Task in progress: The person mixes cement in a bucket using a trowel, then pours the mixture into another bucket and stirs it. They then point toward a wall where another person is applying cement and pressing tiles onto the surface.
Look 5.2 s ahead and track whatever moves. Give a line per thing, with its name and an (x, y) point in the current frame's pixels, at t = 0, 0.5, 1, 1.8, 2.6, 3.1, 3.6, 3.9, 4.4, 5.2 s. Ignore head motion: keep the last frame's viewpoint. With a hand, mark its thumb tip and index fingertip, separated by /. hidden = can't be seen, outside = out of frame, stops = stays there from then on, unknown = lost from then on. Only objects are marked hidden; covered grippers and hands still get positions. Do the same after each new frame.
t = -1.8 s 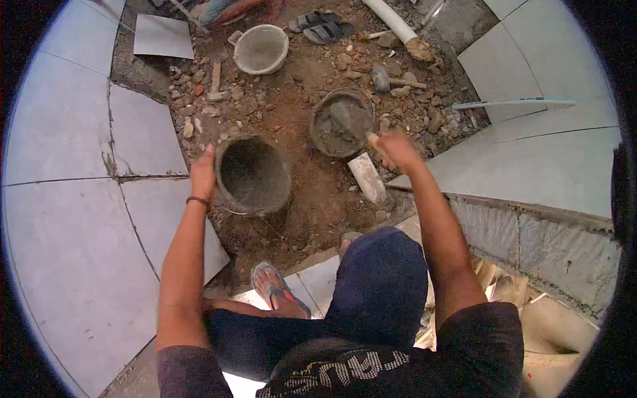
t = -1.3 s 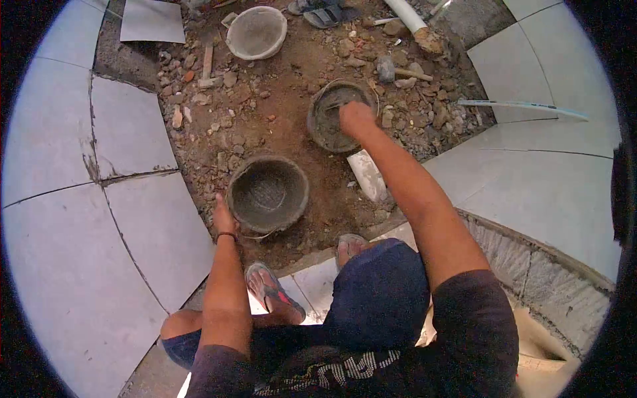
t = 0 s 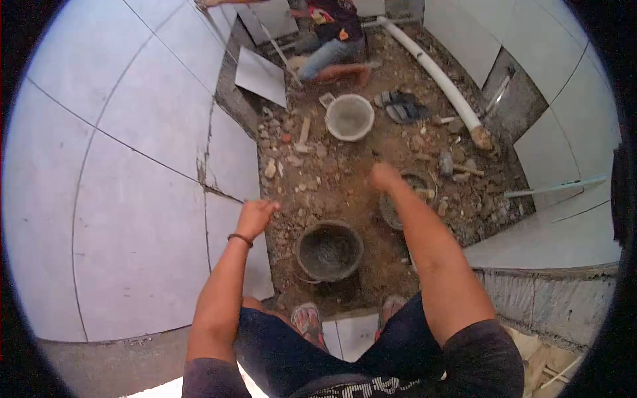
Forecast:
left hand: (277, 206)/(270, 213) (288, 236)/(276, 207) (287, 237)/(282, 217) (297, 244)/(296, 224) (567, 294)/(581, 187) unknown
right hand: (365, 184)/(376, 180) (356, 199)/(360, 190) (351, 179)/(357, 173) (341, 168)/(346, 158) unknown

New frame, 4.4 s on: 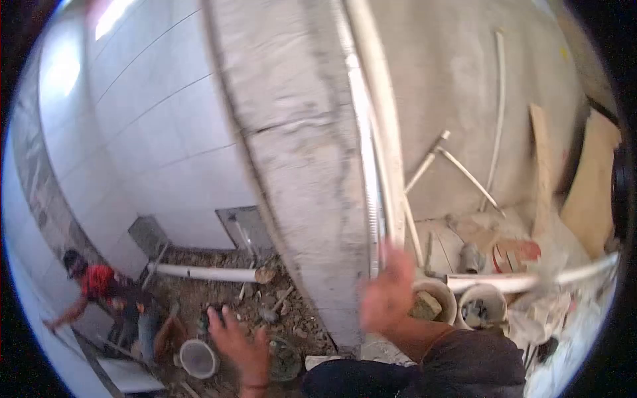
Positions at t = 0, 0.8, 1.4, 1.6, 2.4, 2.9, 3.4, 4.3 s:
left hand: (261, 331)/(222, 310) (202, 381)/(191, 373) unknown
right hand: (356, 284)/(362, 257) outside unknown

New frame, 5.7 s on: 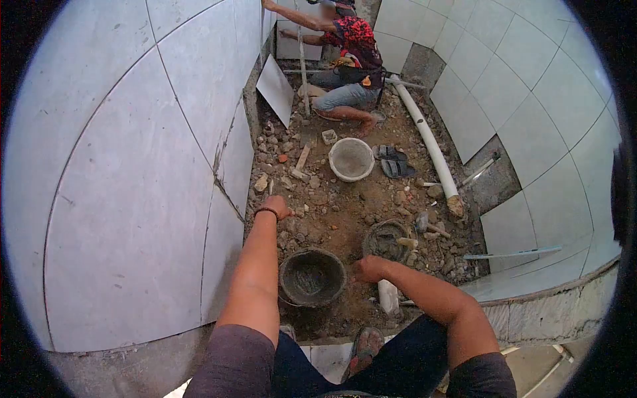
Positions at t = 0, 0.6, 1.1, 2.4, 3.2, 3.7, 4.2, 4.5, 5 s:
left hand: (291, 212)/(280, 211) (290, 212)/(281, 206) (291, 211)/(280, 207) (261, 212)/(236, 193) (268, 207)/(264, 207) (279, 205)/(275, 204) (285, 217)/(279, 209) (298, 206)/(292, 206) (418, 167)/(421, 153)
right hand: (352, 281)/(356, 266) (355, 279)/(357, 267) (358, 282)/(361, 272) (359, 278)/(357, 266) (355, 281)/(355, 264) (360, 284)/(362, 273) (358, 282)/(359, 271) (361, 254)/(365, 242) (393, 170)/(379, 175)

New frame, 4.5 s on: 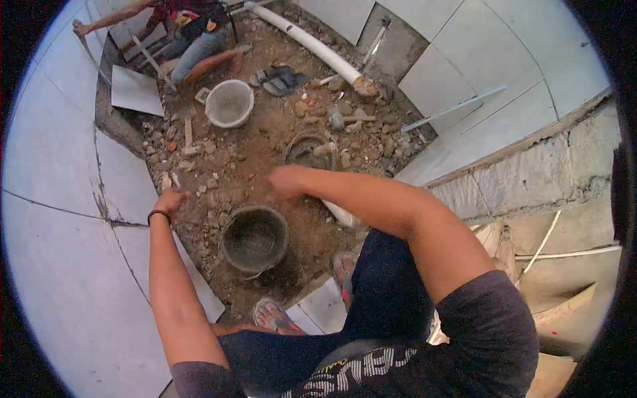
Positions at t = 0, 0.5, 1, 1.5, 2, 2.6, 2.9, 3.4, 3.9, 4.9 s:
left hand: (188, 189)/(186, 192) (223, 81)/(230, 62) (172, 214)/(162, 210) (172, 209)/(163, 204) (171, 205)/(162, 210) (166, 213)/(158, 212) (167, 219)/(160, 217) (167, 216)/(156, 214) stops
right hand: (268, 197)/(268, 180) (244, 94)/(237, 108) (301, 55)/(287, 67) (317, 142)/(326, 136) (315, 142)/(325, 140) (310, 145)/(319, 141) (299, 131)/(306, 137) (308, 139)/(316, 135) (300, 139)/(307, 138) (296, 143)/(305, 140)

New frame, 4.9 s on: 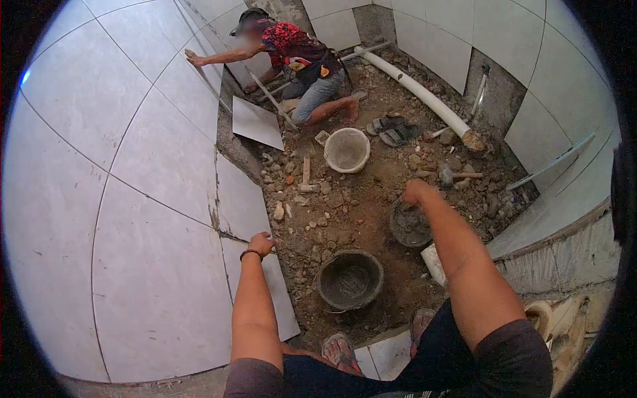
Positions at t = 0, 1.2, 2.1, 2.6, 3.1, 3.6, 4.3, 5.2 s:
left hand: (277, 241)/(268, 236) (213, 386)/(196, 367) (94, 289)/(60, 235) (277, 254)/(270, 246) (273, 249)/(264, 241) (273, 246)/(268, 246) (274, 246)/(266, 240) (272, 247)/(267, 240)
right hand: (403, 198)/(412, 197) (414, 203)/(417, 201) (413, 199)/(420, 200) (421, 199)/(425, 194) (423, 196)/(430, 196) (428, 201)/(432, 198) (425, 199)/(431, 201) (421, 202)/(429, 201)

